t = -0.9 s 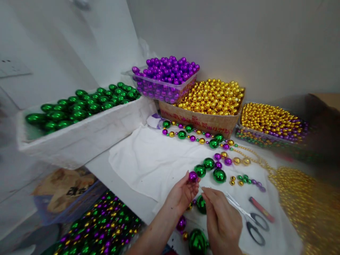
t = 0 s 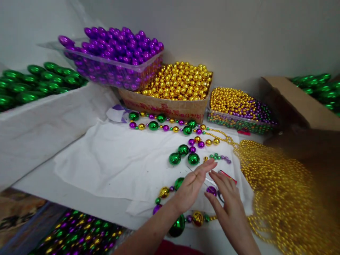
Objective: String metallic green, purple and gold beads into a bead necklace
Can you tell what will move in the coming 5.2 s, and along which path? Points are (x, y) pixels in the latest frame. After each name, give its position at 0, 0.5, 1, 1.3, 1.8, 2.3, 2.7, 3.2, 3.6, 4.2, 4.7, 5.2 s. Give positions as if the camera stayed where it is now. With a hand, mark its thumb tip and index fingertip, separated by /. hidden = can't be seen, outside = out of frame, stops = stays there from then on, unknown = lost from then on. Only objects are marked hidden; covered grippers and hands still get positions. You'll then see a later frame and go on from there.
long beading needle: (195, 174) (226, 170) (226, 168) (225, 168) (222, 168) (204, 178) (206, 182) (200, 170) (209, 171) (225, 174) (215, 172) (192, 186)
medium purple bead: (211, 192) (216, 206) stops
small green bead: hidden hidden hidden hidden (198, 162) (190, 163) (190, 162) (204, 175) (209, 187) (217, 209) stops
medium gold bead: (208, 142) (208, 142) (208, 142) (208, 142) (208, 142) (208, 142) (208, 142) (208, 142) (208, 142) (200, 151) (191, 160) (177, 164)
left hand: (206, 171)/(217, 164) (229, 165)/(236, 162) (219, 161)/(222, 160) (216, 160)/(217, 159) (198, 163)/(199, 159) (190, 164)/(191, 162) (189, 164)/(189, 163) (204, 176)/(201, 173) (217, 179)/(216, 181) (220, 144)/(221, 143) (189, 164)/(193, 154) (175, 165)/(176, 161)
right hand: (207, 193)/(208, 176) (235, 183)/(231, 183) (231, 191)/(225, 186) (234, 194)/(230, 189) (232, 188)/(227, 183) (231, 206)/(224, 196) (230, 207)/(223, 199) (215, 199)/(212, 195) (217, 188)/(213, 186) (237, 190)/(230, 187) (227, 189)/(222, 181) (213, 211)/(206, 201)

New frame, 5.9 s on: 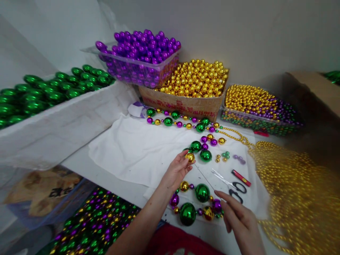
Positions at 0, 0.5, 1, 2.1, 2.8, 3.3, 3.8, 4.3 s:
long beading needle: (204, 177) (204, 178) (204, 178) (196, 173) (197, 171) (187, 162) (227, 168) (242, 170)
medium gold bead: (190, 158) (190, 160) (185, 161) (189, 168) (189, 166) (199, 174) (234, 191) (233, 195)
left hand: (189, 160)/(188, 152) (190, 164)/(186, 147) (183, 159)/(185, 158) (187, 163)/(190, 165) (185, 163)/(184, 160) (195, 165)/(198, 169) (231, 163)/(236, 159) (247, 164)/(251, 168)

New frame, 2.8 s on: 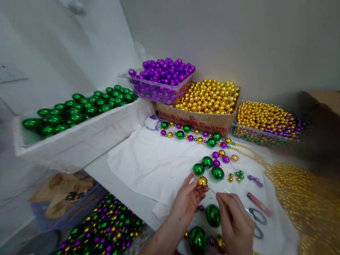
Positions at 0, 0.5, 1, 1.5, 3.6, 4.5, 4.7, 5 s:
long beading needle: (211, 190) (201, 178) (244, 189) (262, 194) (218, 198) (245, 183) (251, 186) (246, 183)
medium gold bead: (202, 183) (214, 193) (254, 218) (252, 223) stops
left hand: (198, 179)/(197, 175) (209, 183)/(213, 188) (249, 185)/(254, 180) (267, 187)/(271, 193) (213, 185)/(211, 188) (222, 185)/(225, 178) (220, 178)/(229, 171) (219, 177)/(217, 167)
right hand: (221, 205)/(215, 199) (222, 207)/(219, 199) (255, 206)/(250, 206) (274, 212)/(266, 205) (223, 211)/(221, 205) (262, 214)/(259, 215) (264, 213)/(262, 214) (263, 216)/(259, 212)

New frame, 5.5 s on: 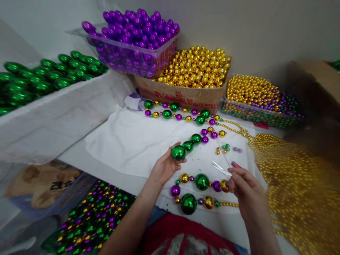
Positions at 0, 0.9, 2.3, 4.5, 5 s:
long beading needle: (224, 154) (195, 168) (210, 125) hidden (174, 159)
large green bead: (178, 152) (168, 151) (165, 171) (181, 152) (174, 154)
partly strung bead necklace: (189, 204) (189, 204) (208, 185) (229, 190) (229, 190)
left hand: (172, 148)/(181, 144) (157, 147)/(166, 146) (159, 172)/(169, 162) (169, 153)/(173, 150) (165, 151)/(171, 152)
right hand: (233, 173)/(231, 171) (205, 181)/(203, 180) (225, 157)/(224, 156) unknown

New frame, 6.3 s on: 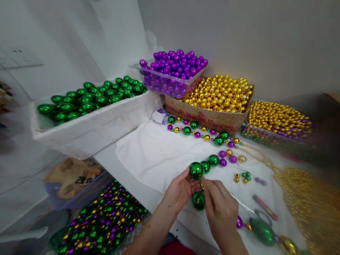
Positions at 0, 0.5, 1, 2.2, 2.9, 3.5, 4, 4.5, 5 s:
long beading needle: (201, 179) (208, 164) (268, 179) (224, 189) (219, 190) (210, 176) (212, 172) (236, 188) (248, 182)
large green bead: (196, 171) (222, 186) (232, 204) stops
small gold bead: hidden hidden hidden (206, 168) (206, 172) (224, 193) hidden hidden hidden
medium purple bead: (223, 162) (223, 162) (223, 162) (223, 162) (223, 162) (223, 162) (223, 162) (223, 162) (213, 163)
left hand: (191, 169)/(196, 169) (217, 171)/(217, 174) (248, 180)/(251, 182) (206, 169)/(208, 166) (207, 172)/(206, 168) (226, 185)/(224, 189) (227, 189)/(222, 192) (236, 192)/(236, 191) (231, 166)/(232, 162)
right hand: (207, 190)/(201, 182) (233, 200)/(231, 188) (271, 201)/(264, 196) (248, 214)/(239, 209) (236, 209)/(230, 208) (228, 199)/(227, 186) (228, 203)/(225, 206) (247, 207)/(243, 210) (257, 209)/(249, 203)

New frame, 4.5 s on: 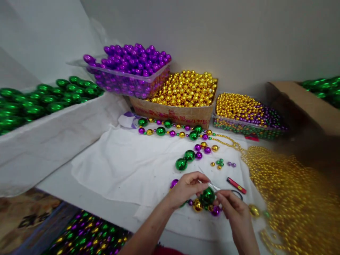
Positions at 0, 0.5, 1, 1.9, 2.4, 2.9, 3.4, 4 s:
long beading needle: (207, 180) (217, 171) (192, 176) (189, 191) (188, 188) (188, 189) (191, 180) (185, 180)
medium purple bead: (199, 156) (188, 160) (174, 165) (173, 165) (174, 166) (172, 166) (175, 166) (178, 169)
large green bead: (190, 156) (189, 163) (187, 172) (188, 163) stops
left hand: (207, 184)/(207, 182) (205, 159)/(205, 155) (171, 164)/(173, 160) (172, 167)/(166, 154) (173, 169)/(168, 154) (169, 166)/(171, 161) (172, 167)/(174, 165) (173, 168)/(176, 167)
right hand: (218, 194)/(215, 198) (225, 194)/(220, 190) (209, 204)/(204, 196) (200, 210)/(196, 203) (199, 210)/(195, 202) (199, 209)/(195, 202) (208, 195)/(205, 191) (196, 195)/(188, 186)

